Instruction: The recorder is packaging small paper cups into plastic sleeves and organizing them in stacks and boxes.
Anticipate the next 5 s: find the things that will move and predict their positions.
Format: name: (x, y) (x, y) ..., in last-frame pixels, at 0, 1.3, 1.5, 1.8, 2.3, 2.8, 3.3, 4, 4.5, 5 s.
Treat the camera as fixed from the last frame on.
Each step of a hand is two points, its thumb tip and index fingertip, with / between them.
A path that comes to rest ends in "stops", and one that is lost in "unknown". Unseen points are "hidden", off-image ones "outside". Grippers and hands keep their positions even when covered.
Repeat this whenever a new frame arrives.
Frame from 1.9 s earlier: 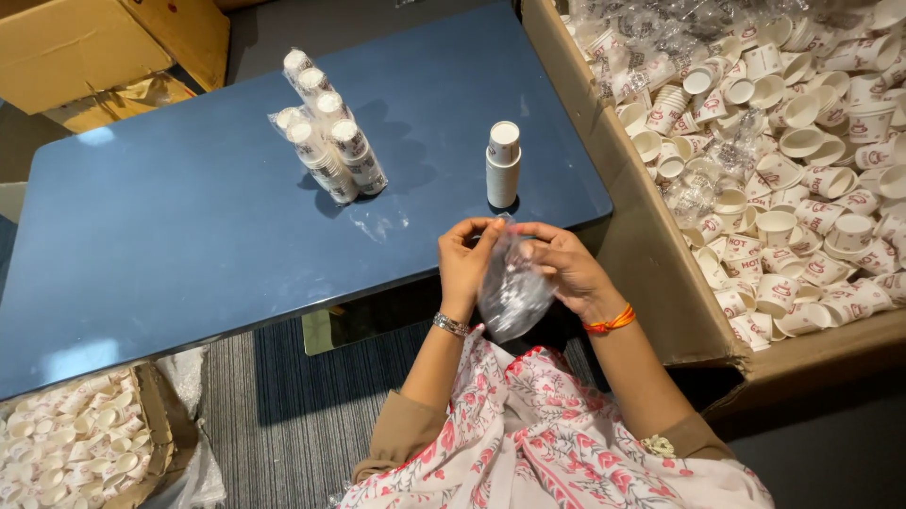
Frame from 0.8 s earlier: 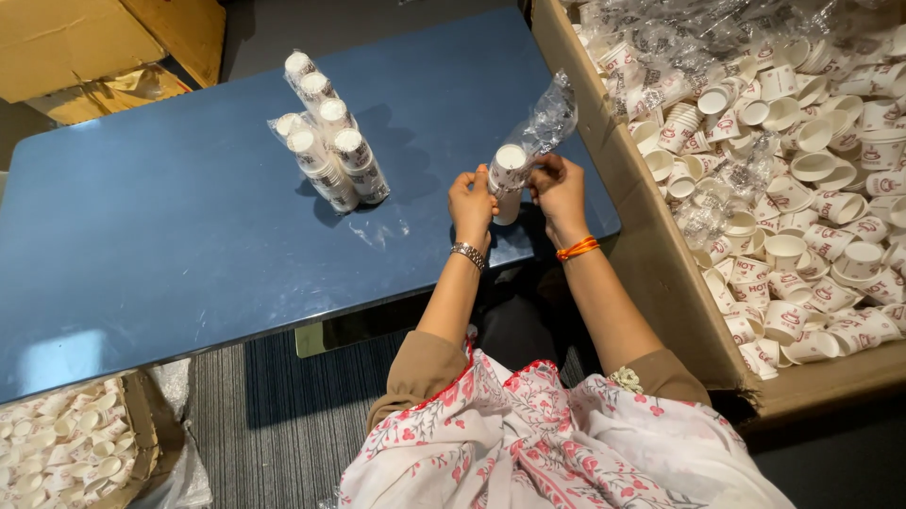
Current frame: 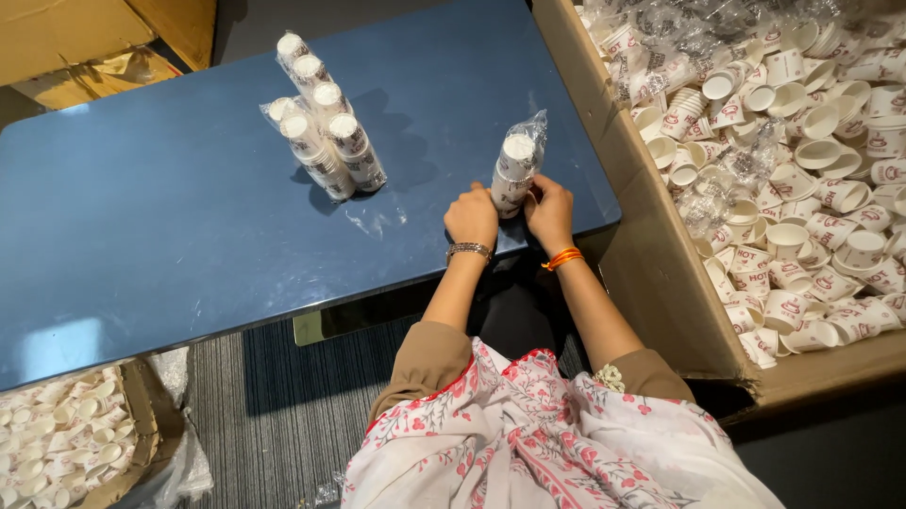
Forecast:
stack of white paper cups: (512, 175) (512, 322) (512, 313) (478, 304) (374, 182) (361, 158) stops
clear plastic sleeve: (517, 164) (515, 327) (516, 323) (481, 308) (374, 182) (361, 158) stops
left hand: (488, 189)/(479, 197) (485, 233)/(462, 236) (515, 248)/(498, 248) (454, 236)/(450, 236) (397, 273)/(383, 262) (409, 263)/(398, 251) (766, 256)/(765, 232) (750, 223)/(748, 211) (719, 202)/(707, 195) (735, 194)/(716, 173)
right hand: (527, 191)/(525, 180) (509, 248)/(507, 261) (511, 244)/(505, 250) (471, 289)/(454, 259) (372, 220)/(394, 193) (418, 249)/(426, 222) (792, 222)/(790, 210) (733, 187)/(721, 172) (663, 135)/(650, 117) (679, 134)/(693, 107)

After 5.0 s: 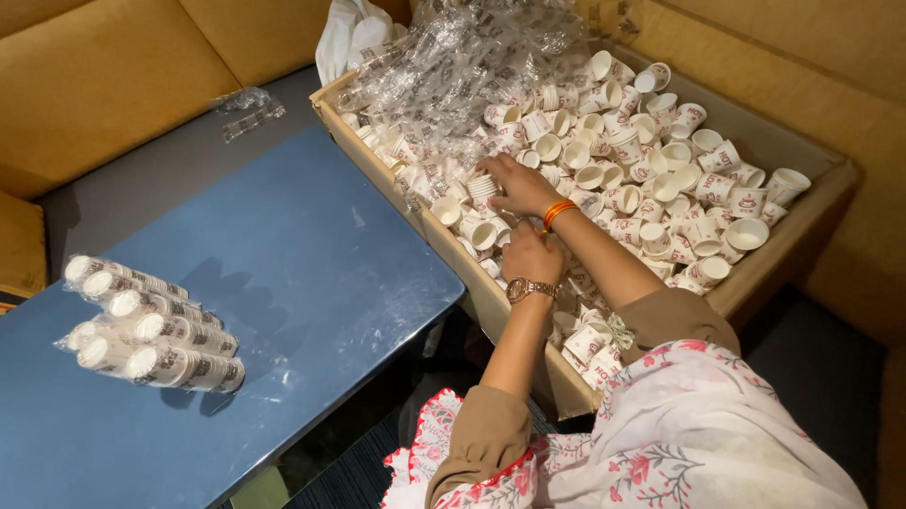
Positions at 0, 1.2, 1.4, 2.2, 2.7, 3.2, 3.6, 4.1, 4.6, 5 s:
stack of white paper cups: (483, 188) (553, 234) (552, 234) (550, 227) (552, 227) (553, 222) (557, 225) (561, 223) (547, 222) (505, 254)
white printed paper cup: hidden hidden hidden hidden hidden hidden (615, 197) (581, 205) hidden hidden
left hand: (550, 239)/(530, 227) (586, 233)/(551, 223) (586, 234)/(550, 222) (574, 225)/(544, 208) (579, 223)/(541, 206) (577, 220)/(547, 199) (580, 223)/(545, 202) (584, 228)/(550, 203) (566, 225)/(542, 203) (522, 257)/(503, 231)
right hand: (490, 205)/(490, 180) (627, 225)/(622, 206) (636, 211)/(631, 187) (583, 178)/(577, 190) (603, 165)/(608, 157) (597, 208)/(601, 198) (608, 226)/(603, 211) (576, 196)/(562, 191) (575, 209)/(576, 213) (583, 224)/(580, 218)

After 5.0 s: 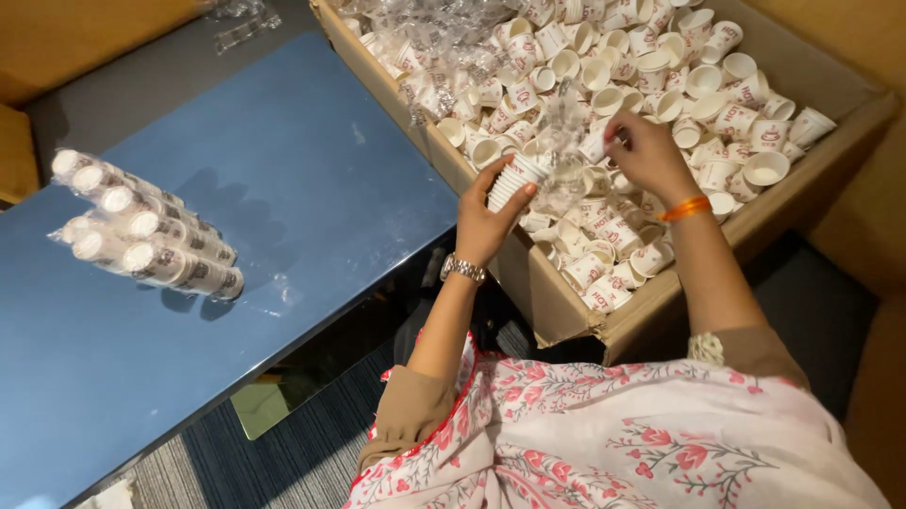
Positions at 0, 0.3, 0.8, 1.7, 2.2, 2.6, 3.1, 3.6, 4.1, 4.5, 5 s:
stack of white paper cups: (515, 182) (534, 215) (537, 223) (536, 222) (473, 232) (343, 298) (405, 299) (447, 315) (505, 264) (544, 215) (592, 177)
white printed paper cup: (597, 141) (551, 202) hidden hidden hidden hidden hidden hidden hidden hidden hidden
white printed paper cup: hidden hidden hidden hidden hidden (623, 173) (453, 258) hidden hidden hidden hidden
white printed paper cup: hidden hidden hidden hidden hidden hidden (503, 275) (498, 308) (523, 237) hidden hidden
left hand: (533, 188)/(516, 159) (557, 229)/(537, 178) (554, 232)/(542, 192) (555, 233)/(539, 191) (487, 240)/(470, 200) (353, 296)/(332, 264) (419, 314)/(405, 262) (460, 338)/(459, 282) (523, 291)/(510, 226) (554, 228)/(542, 184) (610, 194)/(587, 149)
right hand: (603, 159)/(601, 151) (571, 208)/(562, 201) (619, 241)/(611, 232) (578, 271)/(563, 253) (610, 274)/(594, 247) (611, 197)/(618, 189) (510, 242)/(491, 247) (475, 306)/(474, 307) (543, 248)/(523, 236) (593, 187)/(586, 177) (608, 271)/(574, 256)

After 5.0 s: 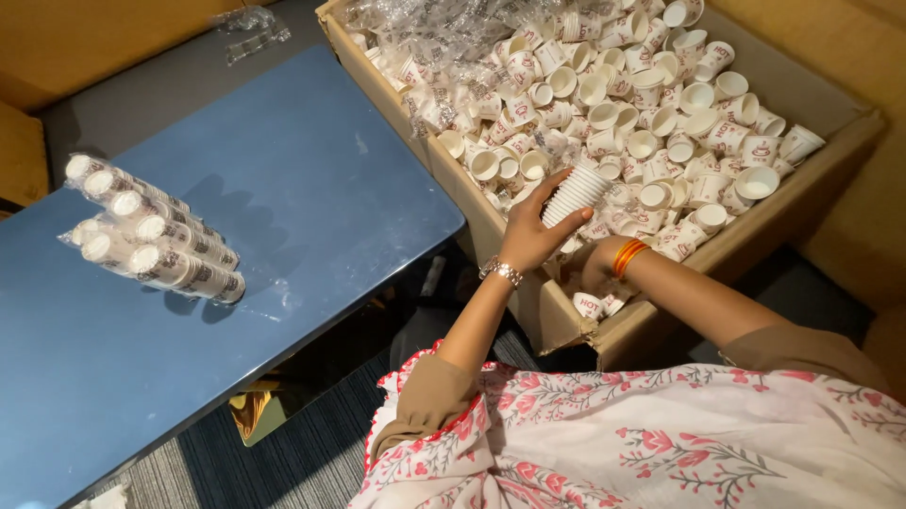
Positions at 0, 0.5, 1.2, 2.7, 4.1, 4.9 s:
stack of white paper cups: (573, 198) (570, 201) (579, 206) (592, 209) (572, 189) (585, 194)
left hand: (590, 215)/(570, 170) (586, 217)/(564, 176) (594, 228)/(573, 176) (601, 234)/(590, 173) (586, 214)/(551, 153) (589, 226)/(568, 162)
right hand: (596, 289)/(564, 273) (615, 179)/(611, 153) (654, 155)/(620, 149) (633, 162)/(658, 131) (553, 239)/(541, 208) (628, 152)/(624, 102)

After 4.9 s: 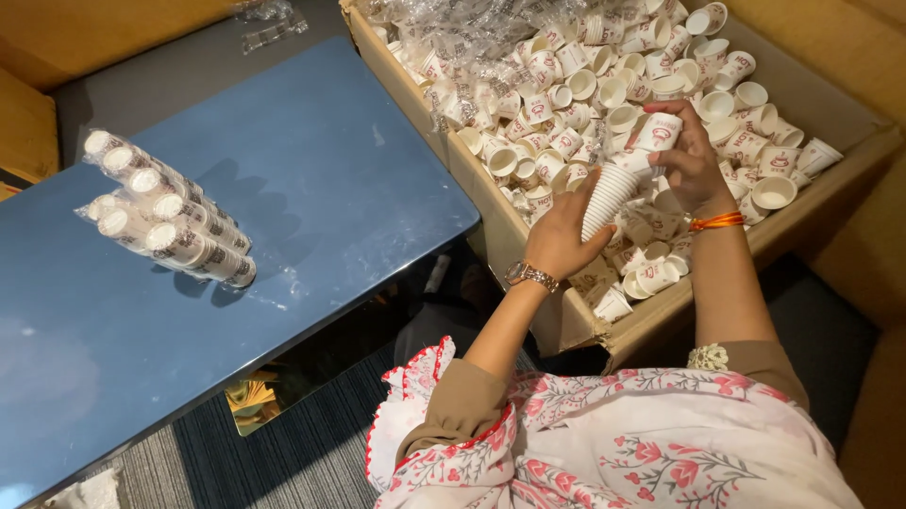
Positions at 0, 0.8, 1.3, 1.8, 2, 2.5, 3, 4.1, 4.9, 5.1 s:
stack of white paper cups: (609, 198) (612, 196) (616, 196) (619, 200) (616, 195) (618, 198) (422, 196) (379, 215) (365, 224) (365, 224)
clear plastic sleeve: hidden hidden hidden hidden hidden hidden hidden hidden (432, 90) (453, 161)
white printed paper cup: (657, 134) (654, 144) (642, 146) hidden hidden hidden hidden hidden hidden hidden
white printed paper cup: hidden hidden hidden (663, 142) (660, 150) (645, 170) hidden hidden hidden hidden
left hand: (611, 230)/(593, 166) (614, 228)/(586, 181) (618, 230)/(591, 190) (618, 231)/(597, 189) (616, 228)/(592, 185) (618, 231)/(599, 186) (435, 224)/(412, 188) (422, 229)/(416, 213) (445, 169)/(410, 119) (401, 241)/(375, 202)
right hand: (654, 158)/(652, 109) (677, 122)/(656, 119) (667, 132)/(639, 128) (688, 115)/(662, 125) (664, 138)/(657, 134) (643, 164)/(645, 167) (634, 161)/(625, 150) (623, 194)/(615, 180) (613, 197)/(613, 180) (611, 186)/(610, 172)

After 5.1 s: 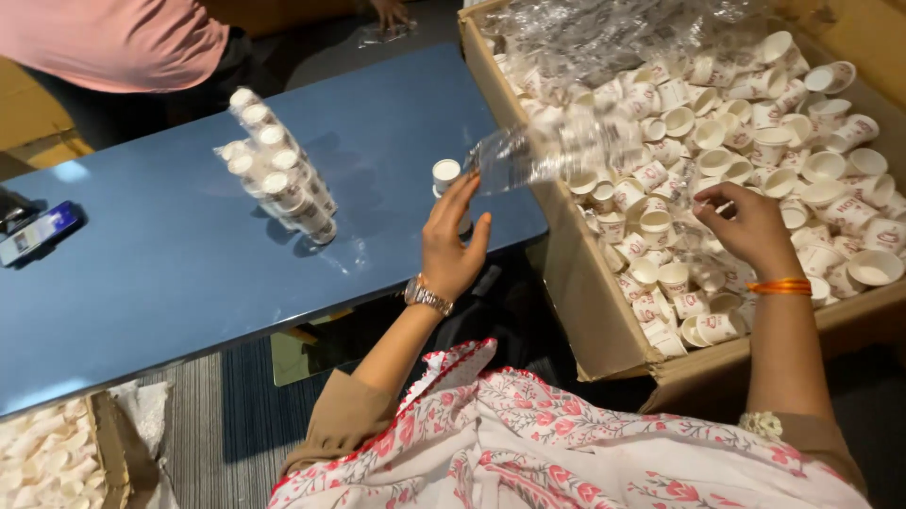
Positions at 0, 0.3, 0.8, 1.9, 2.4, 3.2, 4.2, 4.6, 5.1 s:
stack of white paper cups: (449, 188) (449, 188) (449, 188) (449, 188) (449, 188) (499, 329) outside outside (420, 490)
clear plastic sleeve: (552, 153) (490, 265) (466, 345) (406, 244) (434, 156) (534, 327) (472, 506) outside (440, 472)
left hand: (486, 217)/(473, 176) (413, 299)/(407, 287) (398, 337)/(388, 328) (427, 265)/(432, 264) (432, 178)/(437, 189) (454, 296)/(453, 304) (432, 401)/(436, 399) (431, 425)/(437, 424) (402, 393)/(404, 399)
right hand: (693, 215)/(695, 201) (574, 282)/(574, 263) (517, 322)/(521, 322) (471, 250)/(466, 260) (479, 174)/(479, 194) (492, 287)/(492, 289) (450, 416)/(453, 417) (424, 422)/(427, 419) (404, 455)/(398, 414)

